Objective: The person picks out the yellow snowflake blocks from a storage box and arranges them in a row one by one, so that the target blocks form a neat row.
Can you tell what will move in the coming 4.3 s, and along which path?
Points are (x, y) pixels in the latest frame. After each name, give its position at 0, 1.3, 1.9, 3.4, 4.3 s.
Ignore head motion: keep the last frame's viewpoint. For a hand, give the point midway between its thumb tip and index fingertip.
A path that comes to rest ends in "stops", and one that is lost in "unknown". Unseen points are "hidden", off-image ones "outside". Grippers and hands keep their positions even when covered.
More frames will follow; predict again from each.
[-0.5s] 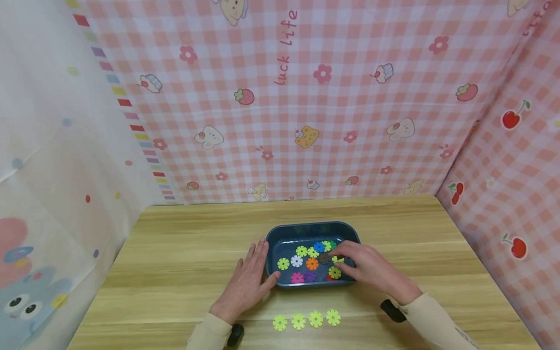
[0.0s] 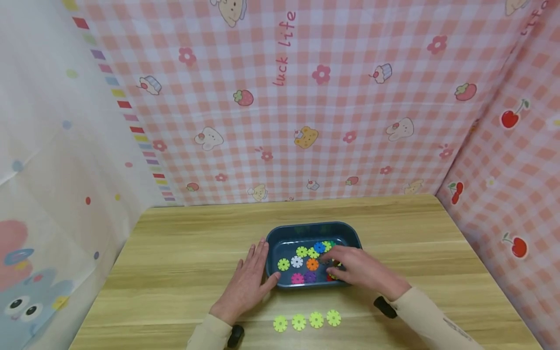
yellow snowflake block: (333, 273) (324, 270) (323, 270) (336, 266) (350, 284)
right hand: (320, 262) (317, 266) (317, 266) (331, 264) (344, 281)

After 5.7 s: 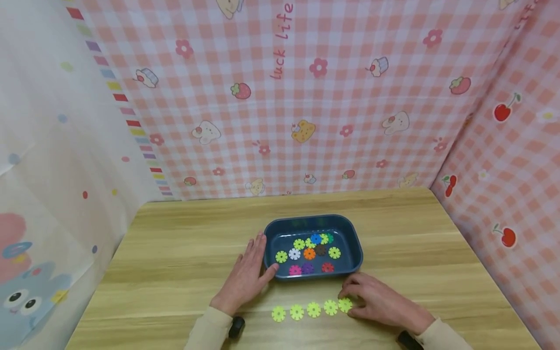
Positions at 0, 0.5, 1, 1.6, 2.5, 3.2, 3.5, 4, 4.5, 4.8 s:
yellow snowflake block: (281, 257) (281, 257) (281, 257) (281, 257) (281, 257) (281, 257) (281, 257) (284, 247) (292, 234) (300, 233)
right hand: (339, 301) (334, 269) (305, 239) (288, 237) (279, 250) (278, 255) (278, 255) (281, 246) (288, 235) (295, 234)

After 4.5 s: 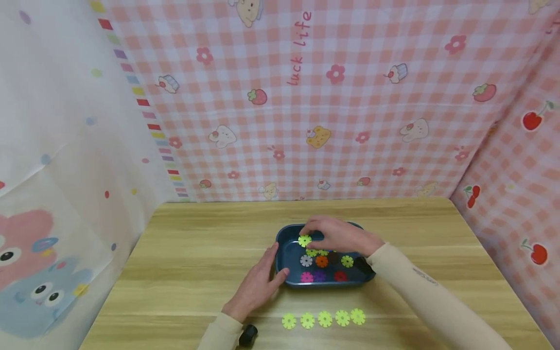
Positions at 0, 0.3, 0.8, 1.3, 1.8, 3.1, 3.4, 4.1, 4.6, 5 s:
yellow snowflake block: (304, 240) (312, 240) (326, 245) (347, 255) (363, 273) (374, 309) (375, 314) stops
right hand: (301, 241) (308, 240) (322, 244) (342, 253) (356, 271) (364, 304) (365, 309) (367, 295) (359, 261) (340, 247)

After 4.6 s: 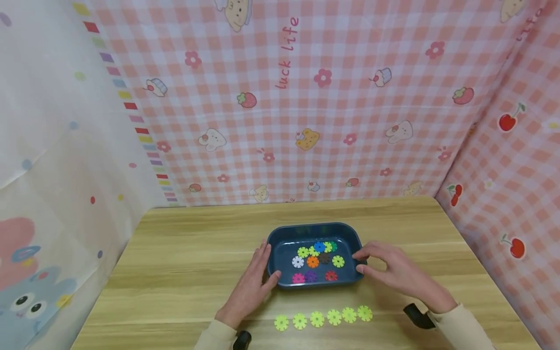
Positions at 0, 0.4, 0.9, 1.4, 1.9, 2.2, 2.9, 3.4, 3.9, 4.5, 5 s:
yellow snowflake block: (303, 252) (303, 252) (303, 252) (303, 252) (303, 252) (303, 252) (303, 252) (303, 252) (303, 252) (303, 252) (305, 240)
right hand: (349, 260) (330, 247) (313, 237) (304, 235) (301, 238) (300, 240) (297, 245) (298, 248) (297, 250) (297, 251) (300, 240)

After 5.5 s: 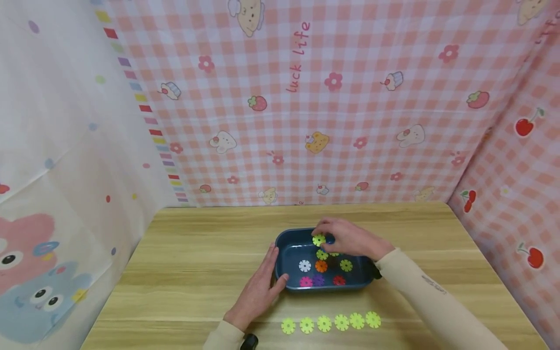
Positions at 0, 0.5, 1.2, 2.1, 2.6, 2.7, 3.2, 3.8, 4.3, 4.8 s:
yellow snowflake block: (318, 239) (329, 240) (348, 250) (374, 267) (389, 283) (391, 286) (392, 301) (391, 311) (390, 316) (391, 319)
right hand: (314, 240) (324, 240) (341, 247) (367, 265) (381, 281) (382, 284) (384, 298) (381, 307) (379, 311) (378, 314)

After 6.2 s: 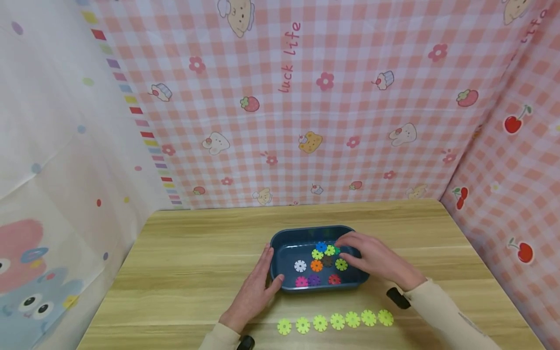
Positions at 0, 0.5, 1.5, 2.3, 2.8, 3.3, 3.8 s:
yellow snowflake block: (330, 250) (330, 250) (325, 255) (324, 261) (324, 258) (329, 258) (336, 259)
right hand: (332, 248) (323, 247) (320, 255) (318, 260) (318, 257) (322, 257) (330, 259)

